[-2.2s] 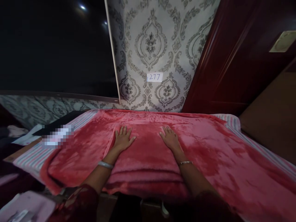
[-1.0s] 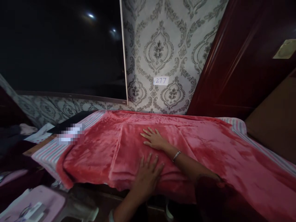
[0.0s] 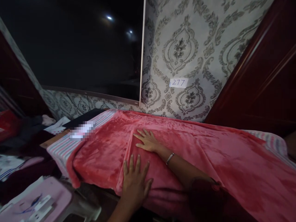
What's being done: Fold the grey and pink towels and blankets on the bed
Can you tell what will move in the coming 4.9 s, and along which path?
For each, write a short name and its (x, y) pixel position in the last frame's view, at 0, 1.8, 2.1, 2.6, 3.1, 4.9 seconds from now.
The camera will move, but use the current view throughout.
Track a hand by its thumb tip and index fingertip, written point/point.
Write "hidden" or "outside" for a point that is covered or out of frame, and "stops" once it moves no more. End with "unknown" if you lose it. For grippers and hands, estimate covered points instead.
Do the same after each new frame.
folded pink plush towel: (166, 168) (167, 164) (167, 166) (190, 152) (202, 185) hidden
left hand: (148, 177)/(149, 161) (134, 162)/(130, 158) (135, 160)/(135, 144) (177, 174)/(164, 150) outside/(181, 182) unknown
right hand: (135, 145)/(134, 134) (214, 180)/(209, 177) (213, 177)/(208, 163) (248, 139)/(245, 134) outside unknown

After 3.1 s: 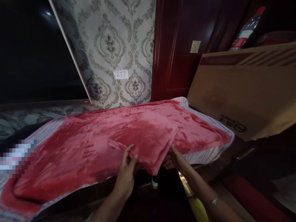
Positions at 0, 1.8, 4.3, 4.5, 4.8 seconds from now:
folded pink plush towel: (147, 141) (242, 131) outside stops
right hand: (172, 143)/(163, 155) outside unknown

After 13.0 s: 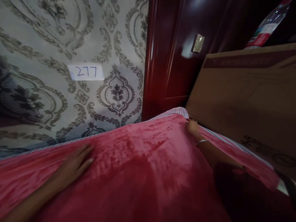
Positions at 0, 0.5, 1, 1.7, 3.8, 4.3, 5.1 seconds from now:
long pink plush blanket: (106, 176) (121, 176) (119, 177) (125, 173) (129, 213) outside outside
left hand: (92, 158)/(94, 148) (131, 151)/(131, 140) (130, 152)/(129, 140) (128, 148)/(128, 139) unknown
right hand: (186, 123)/(185, 120) (181, 118)/(183, 112) (179, 115)/(177, 114) (207, 134)/(206, 135) outside outside outside

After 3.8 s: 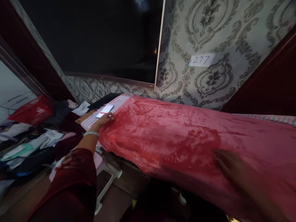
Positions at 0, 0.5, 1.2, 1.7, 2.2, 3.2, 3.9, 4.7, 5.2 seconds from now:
long pink plush blanket: (194, 139) (189, 140) (195, 149) (192, 144) (195, 146) (204, 148) (253, 137) (199, 138) (190, 127)
left hand: (117, 118)/(115, 117) (113, 122)/(116, 120) (112, 114)/(111, 115) (104, 102)/(104, 104) (105, 82)/(106, 82) (103, 61)/(104, 63) (95, 44)/(93, 43) (123, 85)/(123, 84) (130, 92)/(130, 92)
right hand: (216, 156)/(212, 154) (180, 142)/(179, 141) (183, 138)/(180, 139) (190, 128)/(186, 129) (190, 130)/(192, 131) (203, 133)/(200, 135) outside (220, 102)/(221, 102) (203, 101)/(204, 103)

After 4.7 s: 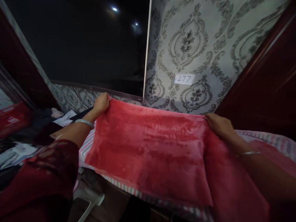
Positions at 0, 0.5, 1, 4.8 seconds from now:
long pink plush blanket: (185, 157) (177, 144) (177, 146) (193, 149)
left hand: (110, 98)/(110, 97) (119, 105)/(119, 104) (119, 117)/(117, 117) (190, 121)/(188, 117)
right hand: (204, 119)/(205, 119) (190, 116)/(191, 118) (184, 123)/(182, 123) outside

